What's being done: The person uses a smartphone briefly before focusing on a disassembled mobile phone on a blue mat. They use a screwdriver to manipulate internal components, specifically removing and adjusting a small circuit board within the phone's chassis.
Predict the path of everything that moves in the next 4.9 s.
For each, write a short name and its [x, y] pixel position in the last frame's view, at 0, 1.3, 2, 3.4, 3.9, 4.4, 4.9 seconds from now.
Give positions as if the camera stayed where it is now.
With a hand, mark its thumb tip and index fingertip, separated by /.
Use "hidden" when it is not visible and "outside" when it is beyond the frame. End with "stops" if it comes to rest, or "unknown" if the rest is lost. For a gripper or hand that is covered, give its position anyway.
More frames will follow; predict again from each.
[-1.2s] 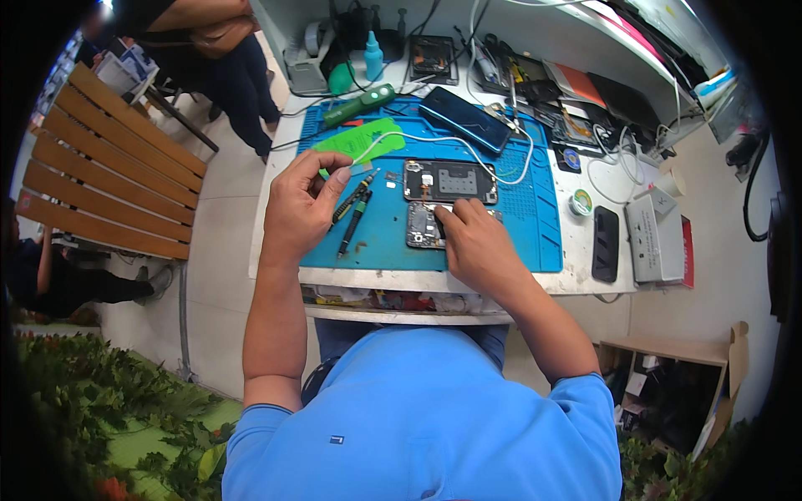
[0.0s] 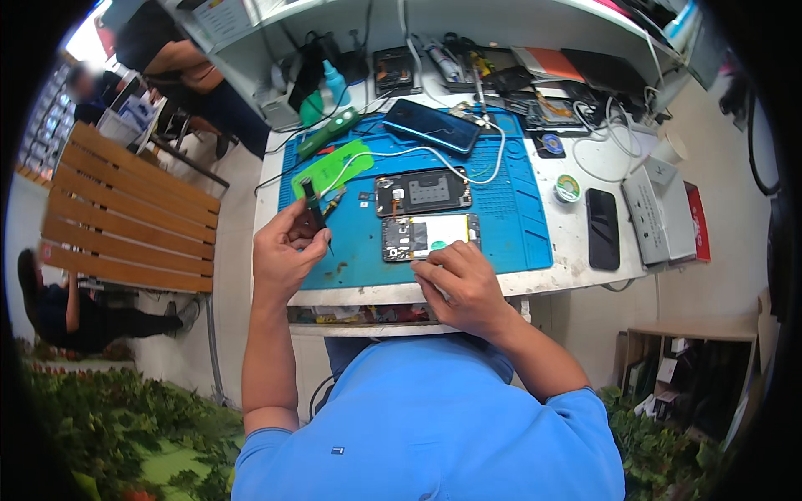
black and green screwdriver: [313, 209] [387, 138] [323, 215] [315, 211] [379, 191] stops
left hand: [325, 233]/[316, 205] [405, 164]/[373, 108] [341, 211]/[298, 188] [339, 211]/[285, 183] [401, 204]/[370, 158] [401, 204]/[372, 159] [403, 206]/[376, 161]
right hand: [427, 279]/[419, 268] [430, 266]/[433, 248] [432, 270]/[435, 255] [431, 272]/[434, 251] [408, 287]/[428, 241] stops

